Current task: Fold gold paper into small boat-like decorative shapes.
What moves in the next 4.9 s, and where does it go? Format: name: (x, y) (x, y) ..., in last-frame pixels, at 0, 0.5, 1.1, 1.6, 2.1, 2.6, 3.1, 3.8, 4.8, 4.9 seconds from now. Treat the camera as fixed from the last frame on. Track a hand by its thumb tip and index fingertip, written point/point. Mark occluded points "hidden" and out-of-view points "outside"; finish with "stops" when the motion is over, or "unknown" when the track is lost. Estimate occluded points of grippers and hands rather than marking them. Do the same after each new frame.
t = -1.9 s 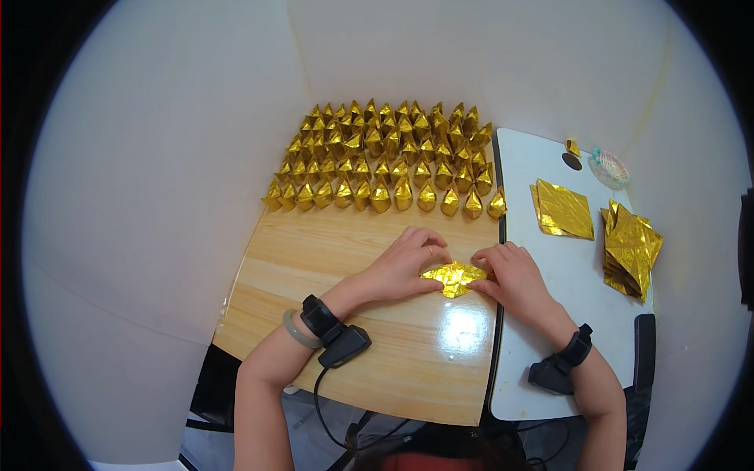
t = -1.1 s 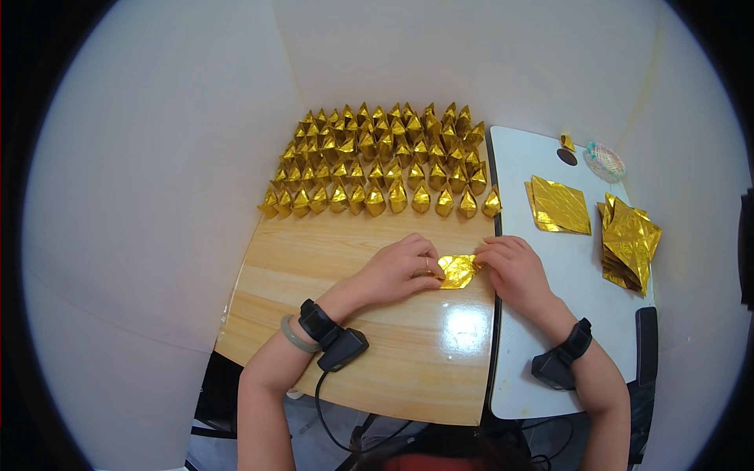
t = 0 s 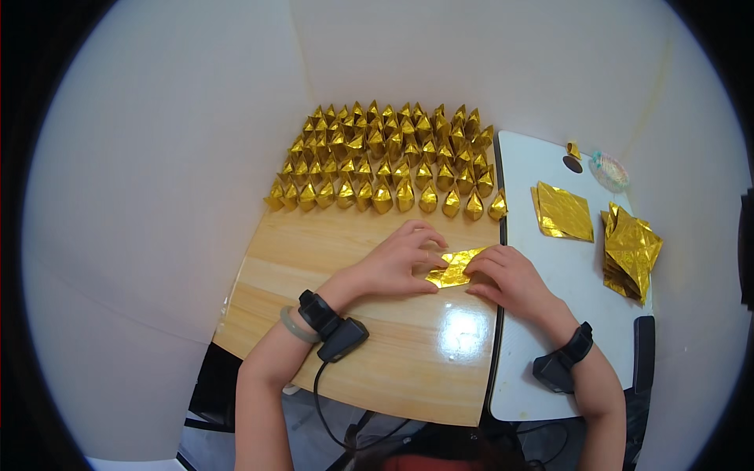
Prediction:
gold paper folded into a boat: (456, 267) (456, 268) (454, 267) (453, 268) (453, 272) (452, 279) stops
left hand: (431, 293)/(446, 268) (444, 282)/(439, 273) (438, 262)/(438, 252) (436, 267)/(442, 259) (442, 275)/(438, 263) (441, 290)/(438, 264) (446, 287)/(451, 275) (449, 277)/(443, 273) (451, 291)/(452, 265) (451, 291)/(452, 264)
right hand: (471, 293)/(472, 271) (471, 282)/(470, 269) (471, 273)/(464, 253) (476, 289)/(474, 251) (482, 293)/(470, 273) (479, 295)/(468, 275) (477, 288)/(467, 278) (464, 278)/(469, 268) (470, 288)/(468, 273) (470, 288)/(468, 272)

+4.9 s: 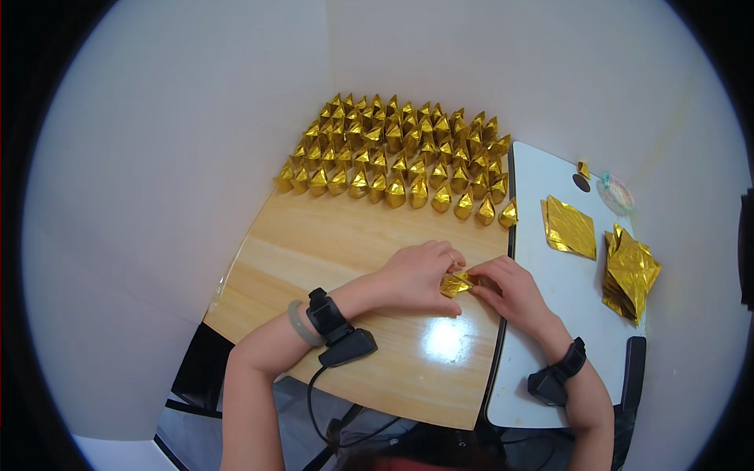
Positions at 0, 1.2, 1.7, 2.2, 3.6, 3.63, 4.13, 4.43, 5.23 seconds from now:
left hand: (455, 293)/(459, 266) (452, 283)/(450, 275) (458, 279)/(463, 267) (436, 271)/(445, 277) (442, 287)/(450, 277) stops

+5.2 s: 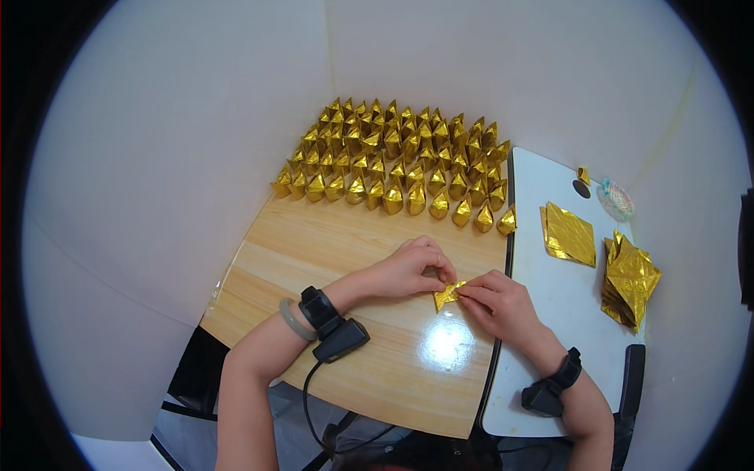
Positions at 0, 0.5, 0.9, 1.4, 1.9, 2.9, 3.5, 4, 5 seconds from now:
gold paper folded into a boat: (448, 294) (448, 299) (453, 296) (454, 294) (468, 282) (473, 280) (467, 278) (479, 259) (477, 277)
left hand: (441, 291)/(450, 281) (444, 294)/(455, 289) (445, 293)/(455, 290) (448, 295)/(449, 281) (457, 281)/(460, 274) (460, 267)/(469, 260) (463, 284)/(463, 262) (470, 285)/(470, 245) (465, 291)/(476, 268)
right hand: (468, 303)/(461, 290) (485, 308)/(469, 299) (487, 305)/(482, 293) (462, 302)/(471, 282) (465, 292)/(466, 264) (490, 274)/(483, 281) (486, 271)/(478, 277) (498, 261)/(479, 259) (483, 275)/(478, 266)

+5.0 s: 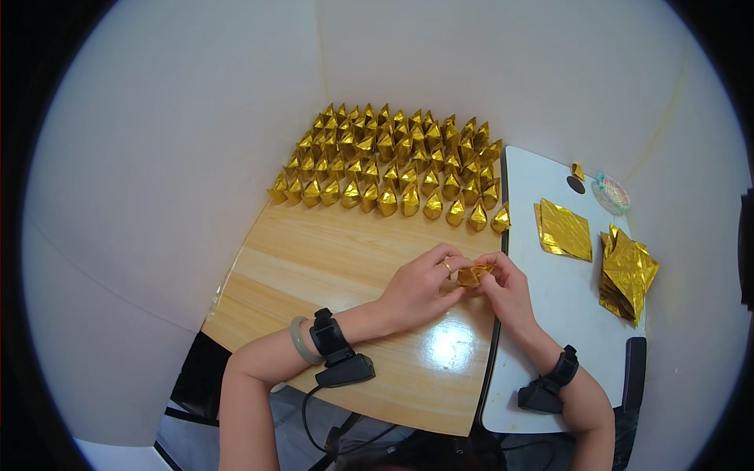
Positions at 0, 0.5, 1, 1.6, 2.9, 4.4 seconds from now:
gold paper folded into a boat: (472, 276) (475, 274) (433, 244) (267, 176) (294, 161) (289, 161)
left hand: (461, 289)/(471, 266) (459, 291)/(467, 279) (417, 253)/(419, 244) (256, 186)/(256, 181) (278, 165)/(282, 163) (461, 273)/(465, 272)
right hand: (479, 274)/(474, 265) (479, 273)/(477, 266) (477, 272)/(480, 257) (477, 278)/(475, 269) (473, 291)/(468, 284) (550, 239)/(560, 240)

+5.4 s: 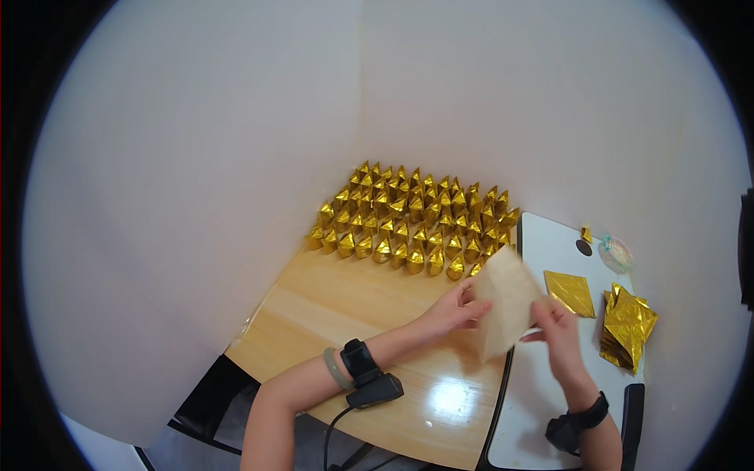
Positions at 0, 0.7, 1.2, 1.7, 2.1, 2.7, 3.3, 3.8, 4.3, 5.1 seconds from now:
gold foil sheet with beige back: (507, 301) (463, 319) (459, 341) (469, 317) (468, 315) (466, 317) (475, 331) (476, 333) (467, 341) (462, 341)
left hand: (486, 305)/(483, 282) (441, 324)/(446, 279) (439, 309)/(449, 316) (443, 311)/(450, 289) (447, 351)/(463, 327) (448, 351)/(465, 331) (447, 347)/(457, 329) (445, 351)/(457, 341) (438, 344)/(451, 344) (445, 341)/(455, 325)
right hand: (536, 304)/(525, 298) (503, 341)/(487, 325) (493, 363)/(482, 342) (488, 342)/(494, 313) (486, 340)/(494, 308) (491, 343)/(489, 327) (469, 375)/(462, 354) (504, 343)/(497, 314) (497, 352)/(494, 345) (482, 353)/(486, 340)

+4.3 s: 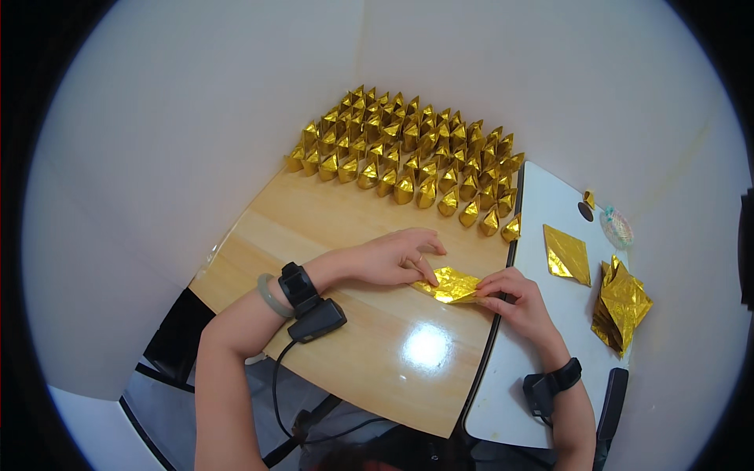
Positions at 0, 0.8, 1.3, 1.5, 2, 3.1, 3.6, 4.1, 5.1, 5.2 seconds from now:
gold foil sheet with beige back: (451, 286) (446, 286) (444, 286) (446, 289) (442, 294) (444, 301) (452, 300) stops
left hand: (418, 286)/(433, 288) (426, 284)/(439, 266) (423, 297)/(436, 284) (424, 300)/(442, 286) (422, 310)/(436, 289) (427, 300)/(433, 291) (429, 311)/(441, 294) (425, 309)/(441, 295) (427, 311)/(448, 309) (428, 312)/(449, 310)
right hand: (482, 304)/(481, 295) (466, 303)/(471, 289) (475, 302)/(468, 290) (474, 310)/(468, 294) (455, 321)/(461, 297) (461, 309)/(465, 295) (459, 316)/(467, 288) (465, 310)/(467, 287) (473, 319)/(464, 304) (471, 318)/(464, 302)

